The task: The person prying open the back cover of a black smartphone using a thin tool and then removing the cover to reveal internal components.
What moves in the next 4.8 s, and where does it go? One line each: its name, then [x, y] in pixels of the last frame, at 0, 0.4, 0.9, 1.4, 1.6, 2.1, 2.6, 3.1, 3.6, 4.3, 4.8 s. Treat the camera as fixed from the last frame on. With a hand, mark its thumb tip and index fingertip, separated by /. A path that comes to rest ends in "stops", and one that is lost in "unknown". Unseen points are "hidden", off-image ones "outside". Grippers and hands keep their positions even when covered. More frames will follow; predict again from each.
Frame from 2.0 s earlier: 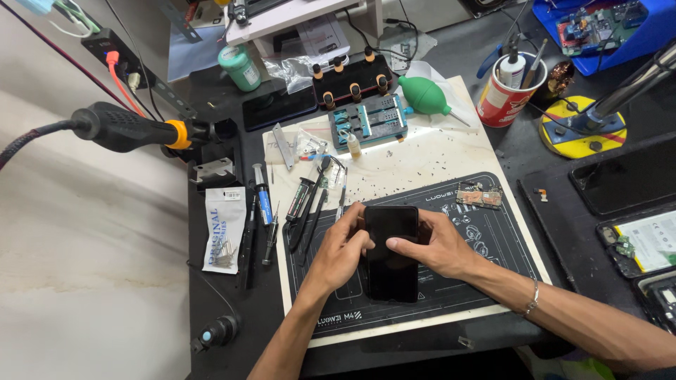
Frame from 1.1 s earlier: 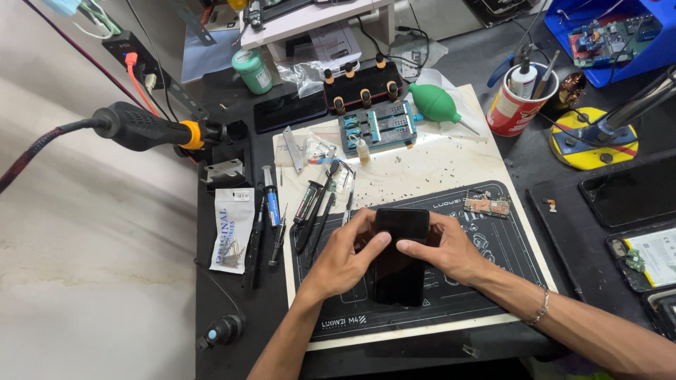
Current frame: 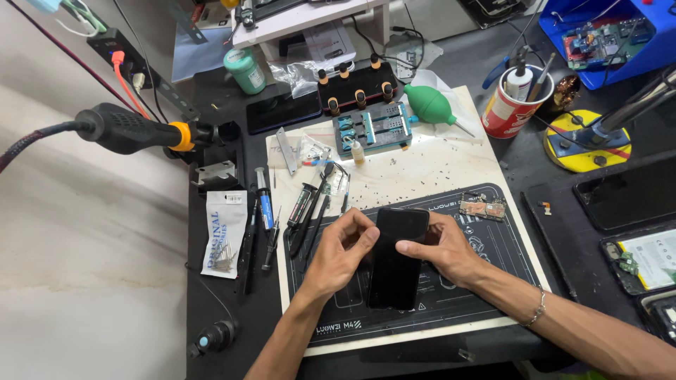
black smartphone: [399, 259] [402, 253] [405, 244] [403, 245] [403, 247] [402, 249] [404, 247] [401, 253] [404, 252] [403, 256] [402, 258]
left hand: [378, 230]/[371, 240] [381, 254]/[384, 227] [376, 255]/[379, 253] [377, 231]/[363, 254] [380, 237]/[373, 253] [379, 234]/[367, 256] [377, 249]/[384, 249] [377, 230]/[369, 259] [378, 254]/[378, 257] [381, 242]/[373, 262] [380, 248]/[370, 265]
right hand: [401, 249]/[395, 230] [408, 243]/[401, 225] [413, 233]/[411, 217] [409, 236]/[404, 217] [409, 237]/[404, 222] [406, 241]/[401, 222] [411, 237]/[408, 221] [406, 246]/[399, 226] [405, 243]/[401, 220] [399, 251]/[398, 223] [396, 255]/[397, 228]

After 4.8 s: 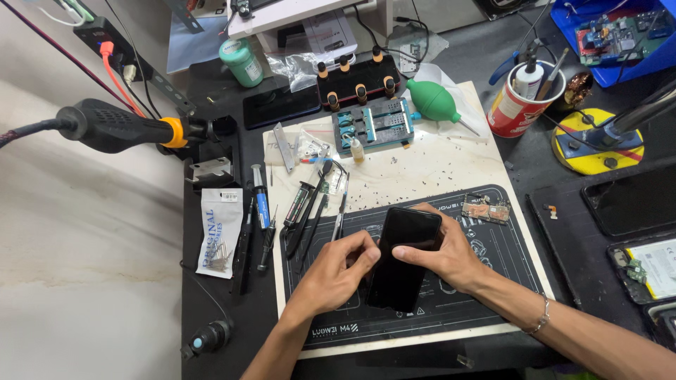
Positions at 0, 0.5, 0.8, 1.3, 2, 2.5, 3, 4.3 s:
left hand: [380, 249]/[369, 266] [376, 256]/[372, 262] [379, 239]/[368, 265] [379, 239]/[370, 262] [376, 247]/[370, 261] [376, 255]/[375, 257] [376, 255]/[377, 256] [378, 243]/[377, 252]

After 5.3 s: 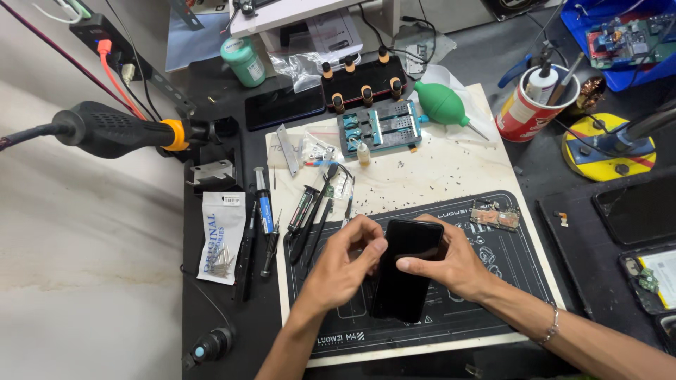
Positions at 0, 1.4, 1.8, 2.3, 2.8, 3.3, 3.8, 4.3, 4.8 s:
black smartphone: [408, 270] [410, 270] [411, 269] [413, 268] [413, 265] [409, 265] [409, 261] [413, 255] [415, 254]
left hand: [387, 240]/[384, 243] [379, 289]/[385, 268] [388, 286]/[389, 270] [384, 278]/[389, 268] [387, 267]/[382, 270] [384, 251]/[378, 268] [380, 282]/[384, 266] [382, 276]/[384, 266] [385, 272]/[392, 260]
right hand: [401, 266]/[402, 241] [405, 264]/[403, 234] [406, 264]/[405, 235] [407, 263]/[405, 233] [409, 256]/[409, 225] [403, 261]/[405, 228] [405, 257]/[406, 225] [411, 248]/[412, 219] [414, 247]/[413, 221]

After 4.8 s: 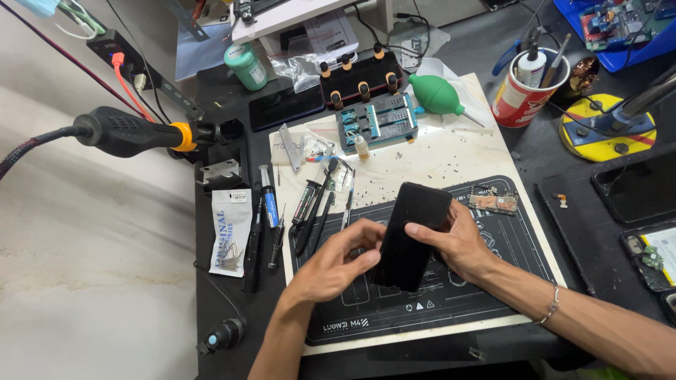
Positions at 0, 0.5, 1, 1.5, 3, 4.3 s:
left hand: [382, 254]/[389, 243] [374, 246]/[373, 246] [381, 228]/[370, 250] [382, 237]/[372, 254] [367, 235]/[370, 226] [373, 265]/[384, 247]
right hand: [411, 230]/[411, 207] [412, 227]/[410, 207] [401, 240]/[400, 223] [402, 240]/[405, 226] [403, 246]/[405, 231] [408, 239]/[409, 223]

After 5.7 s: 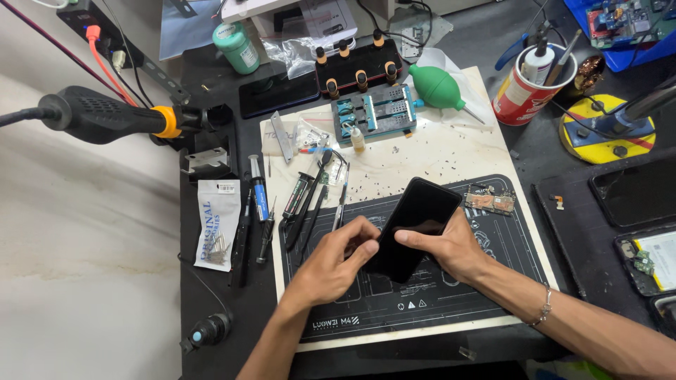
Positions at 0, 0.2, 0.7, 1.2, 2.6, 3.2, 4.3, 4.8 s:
left hand: [379, 242]/[374, 247] [381, 233]/[372, 251] [378, 243]/[374, 246] [370, 254]/[376, 241] [376, 252]/[381, 247] [380, 244]/[376, 250] [378, 257]/[383, 247] [376, 251]/[375, 258]

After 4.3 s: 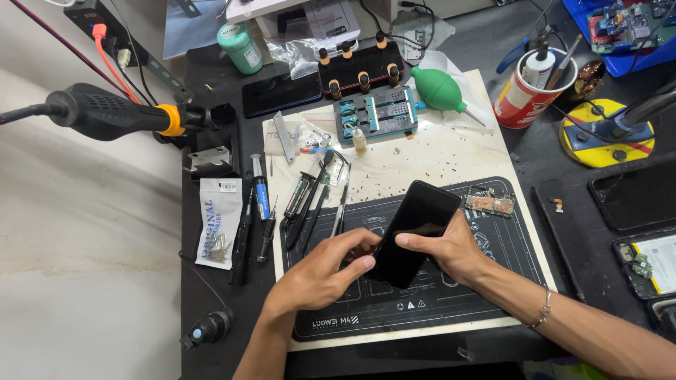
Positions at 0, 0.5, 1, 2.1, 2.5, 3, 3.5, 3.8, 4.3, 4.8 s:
black smartphone: [413, 233] [408, 243] [406, 245] [405, 249] [407, 244] [409, 244] [405, 253] [406, 251] [406, 253] [405, 258]
left hand: [377, 258]/[382, 248] [376, 251]/[375, 259] [381, 236]/[368, 259] [382, 238]/[368, 264] [377, 251]/[372, 260] [379, 253]/[375, 261] [381, 237]/[369, 271] [378, 249]/[373, 241] [384, 235]/[380, 235] [380, 237]/[375, 244]
right hand: [402, 241]/[404, 226] [397, 250]/[401, 236] [395, 252]/[397, 237] [392, 257]/[397, 240] [394, 253]/[399, 241] [396, 253]/[401, 238] [392, 263]/[395, 244] [395, 260]/[397, 243] [394, 261]/[390, 236] [391, 267]/[392, 245]

